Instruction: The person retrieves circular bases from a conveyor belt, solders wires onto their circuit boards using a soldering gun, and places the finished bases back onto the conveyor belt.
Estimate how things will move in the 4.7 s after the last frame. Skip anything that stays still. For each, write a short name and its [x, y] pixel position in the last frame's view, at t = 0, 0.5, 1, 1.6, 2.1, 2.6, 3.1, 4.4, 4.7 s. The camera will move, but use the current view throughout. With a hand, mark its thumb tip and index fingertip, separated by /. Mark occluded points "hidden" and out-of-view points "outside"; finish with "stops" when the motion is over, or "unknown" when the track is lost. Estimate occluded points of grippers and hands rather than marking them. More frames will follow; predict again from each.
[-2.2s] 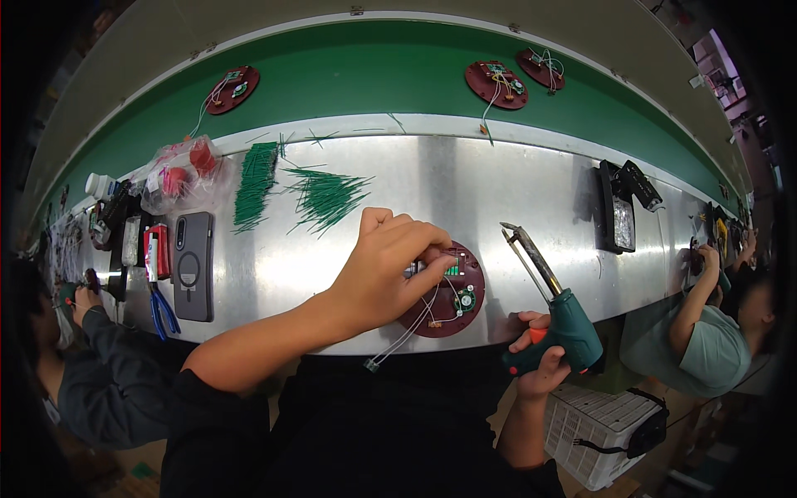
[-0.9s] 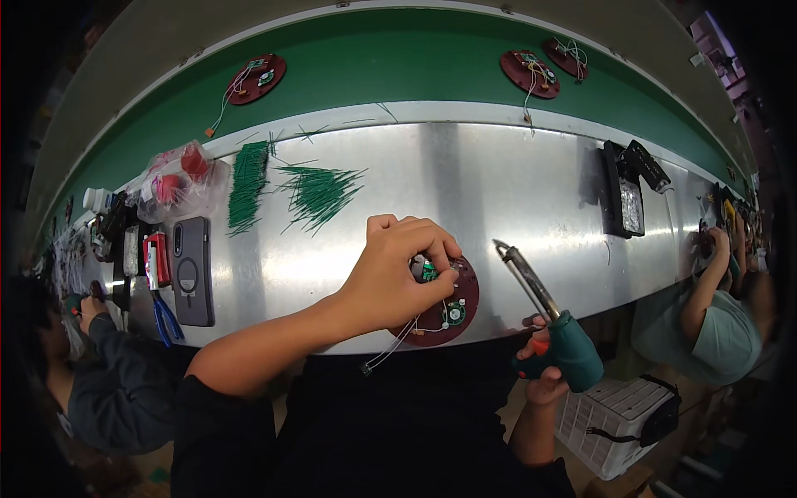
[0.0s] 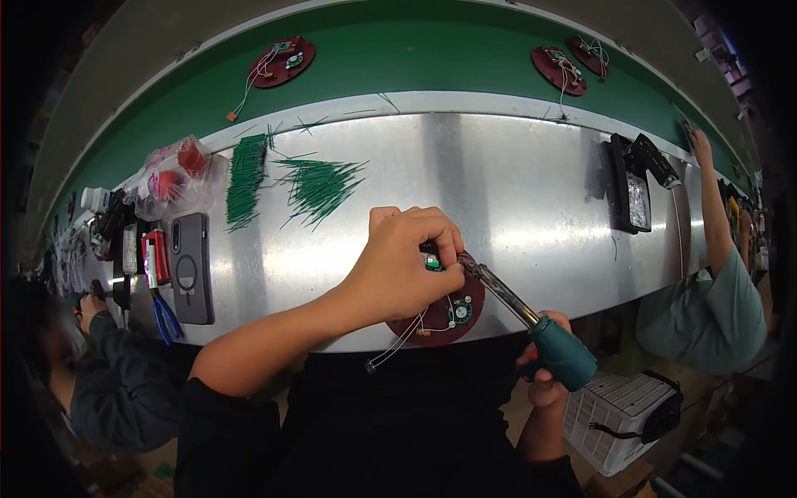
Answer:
green soldering gun: [557, 346] [606, 325] [569, 339] [578, 340] [586, 340] [617, 277] [611, 275] [592, 279] [589, 279]
round maroon base with circuit board: [438, 300] [438, 300] [438, 300] [438, 300] [438, 300] [438, 300] [438, 300] [513, 160] [423, 1]
right hand: [539, 374]/[523, 350] [595, 367]/[570, 310] [560, 371]/[532, 338] [563, 375]/[539, 335] [568, 378]/[553, 324] [624, 306]/[578, 274] [614, 306]/[574, 275] [593, 299]/[560, 273] [588, 303]/[556, 274]

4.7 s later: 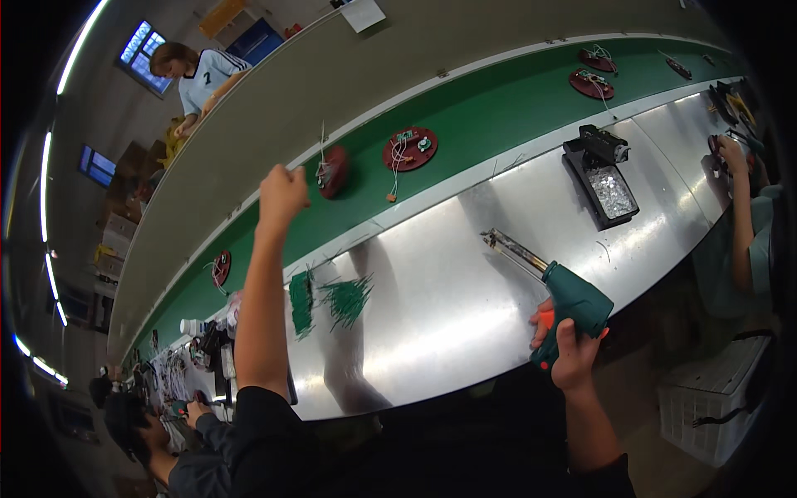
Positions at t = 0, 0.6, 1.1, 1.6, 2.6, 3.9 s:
green soldering gun: [573, 295] [588, 299] [590, 294] [591, 295] [589, 294] [554, 343]
round maroon base with circuit board: [331, 172] [331, 145] stops
round maroon base with circuit board: [410, 149] [435, 146] [444, 294] [441, 321] stops
left hand: [308, 167]/[300, 183] [450, 161]/[412, 133] [442, 310]/[422, 254] [381, 260]/[381, 233] [392, 280]/[389, 276] [440, 304]/[436, 294]
right hand: [570, 318]/[546, 303] [577, 329]/[553, 300] [588, 321]/[559, 301] [584, 321]/[560, 300] [584, 321]/[560, 300] [534, 374]/[534, 345]

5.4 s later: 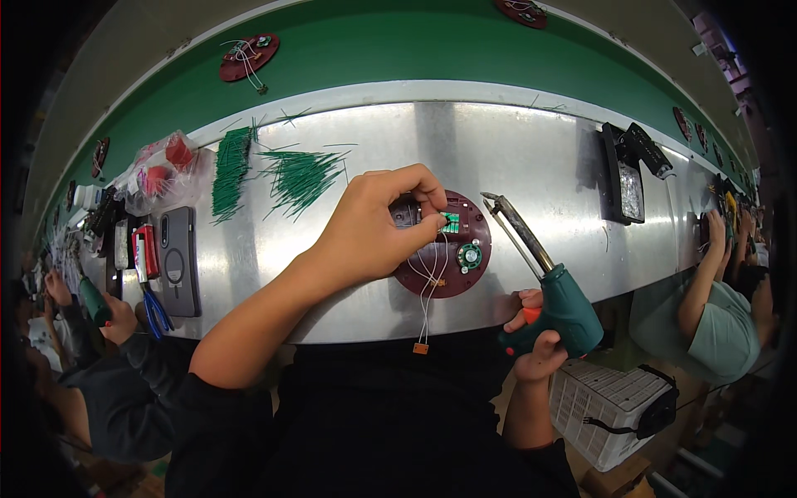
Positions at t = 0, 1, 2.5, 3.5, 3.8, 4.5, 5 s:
green soldering gun: [567, 305] [580, 305] [582, 321] [550, 329] [550, 329] [550, 331] [566, 326]
round maroon base with circuit board: [440, 245] [440, 245] [437, 268] stops
left hand: [437, 222]/[434, 207] [452, 221]/[450, 216] [449, 246]/[448, 242] [441, 249]/[432, 244] stops
right hand: [556, 341]/[530, 293] [573, 337]/[545, 290] [571, 353]/[548, 303] [536, 354]/[516, 326] [529, 358]/[514, 332] [527, 358]/[514, 330] [549, 358]/[525, 320]

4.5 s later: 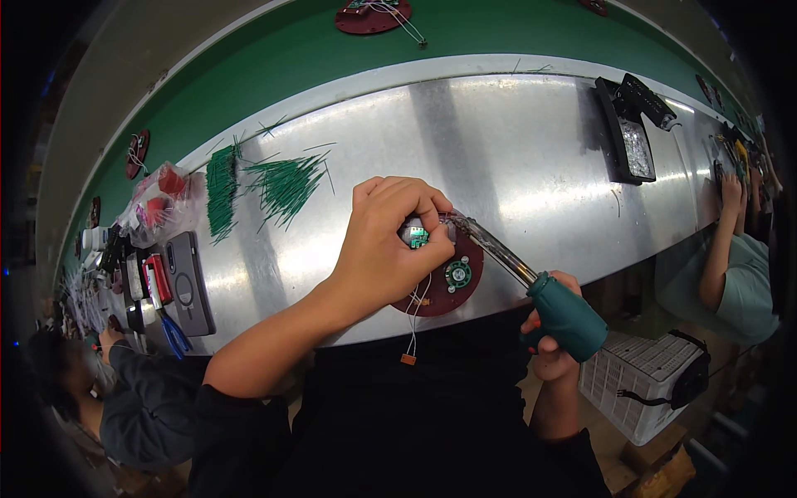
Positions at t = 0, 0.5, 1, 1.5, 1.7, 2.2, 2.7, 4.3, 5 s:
green soldering gun: [564, 311] [582, 304] [568, 307] [577, 304] [581, 301] [600, 298] [612, 296] [574, 189] hidden
round maroon base with circuit board: [372, 15] [372, 15] [372, 15] [372, 15] [372, 15] [372, 15] [372, 15] [520, 11] [509, 115]
left hand: [438, 234]/[426, 230] [436, 235]/[426, 231] [436, 236]/[426, 230] [436, 235]/[427, 231] [436, 235]/[427, 229] [439, 237]/[429, 232] [439, 231]/[428, 226] [532, 41]/outside [513, 152]/[493, 78]
right hand: [540, 344]/[527, 312] [564, 341]/[538, 300] [550, 343]/[532, 302] [561, 341]/[537, 299] [568, 341]/[541, 293] [593, 339]/[562, 283] [609, 338]/[571, 278] [670, 86]/[669, 74] unknown

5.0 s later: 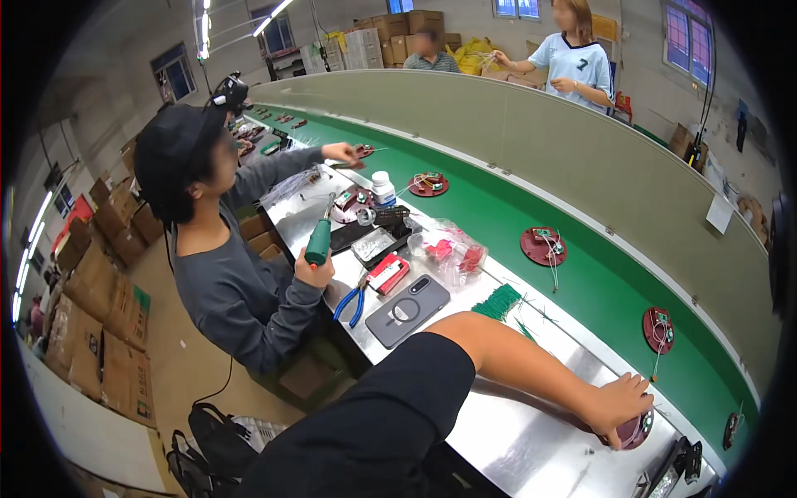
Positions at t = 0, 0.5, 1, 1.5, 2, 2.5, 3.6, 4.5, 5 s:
round maroon base with circuit board: [543, 247] [550, 252] [559, 255] [590, 377] [518, 485] [541, 468] [542, 460] [542, 460] [550, 442]
left hand: [609, 446]/[641, 396] [590, 290]/[579, 248] [577, 276]/[560, 237] [586, 408]/[611, 355] outside/[567, 465] [540, 489]/[577, 439] [534, 396]/[537, 388] [528, 441]/[529, 430] [554, 418]/[565, 410]

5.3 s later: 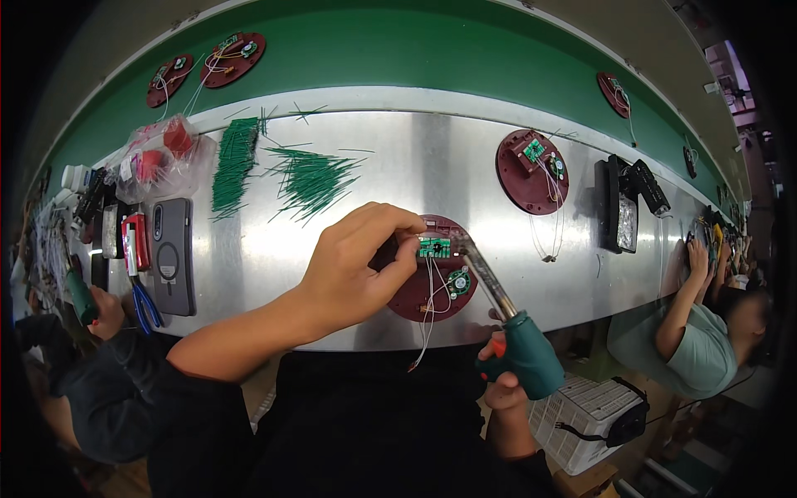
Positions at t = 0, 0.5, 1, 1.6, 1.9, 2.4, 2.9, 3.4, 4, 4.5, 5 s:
green soldering gun: [529, 350] [524, 354] [530, 349] [530, 349] [540, 345] [532, 347] [543, 343] [556, 334] [561, 332] [570, 329] [568, 329]
left hand: [411, 244]/[418, 229] [413, 247]/[420, 232] [412, 246]/[417, 233] [412, 246]/[417, 236] [413, 246]/[417, 236] [413, 248]/[418, 236] [415, 247]/[419, 237] [414, 253]/[424, 235] [416, 250]/[414, 243] [446, 245]/[455, 230] [447, 264]/[450, 244]
right hand: [506, 382]/[496, 328] [494, 377]/[490, 334] [501, 372]/[500, 321] [496, 374]/[493, 334] [524, 377]/[499, 337] [504, 370]/[495, 341] [531, 372]/[503, 337] [547, 367]/[515, 324] [555, 366]/[519, 327] [568, 362]/[526, 327] [565, 362]/[524, 324]

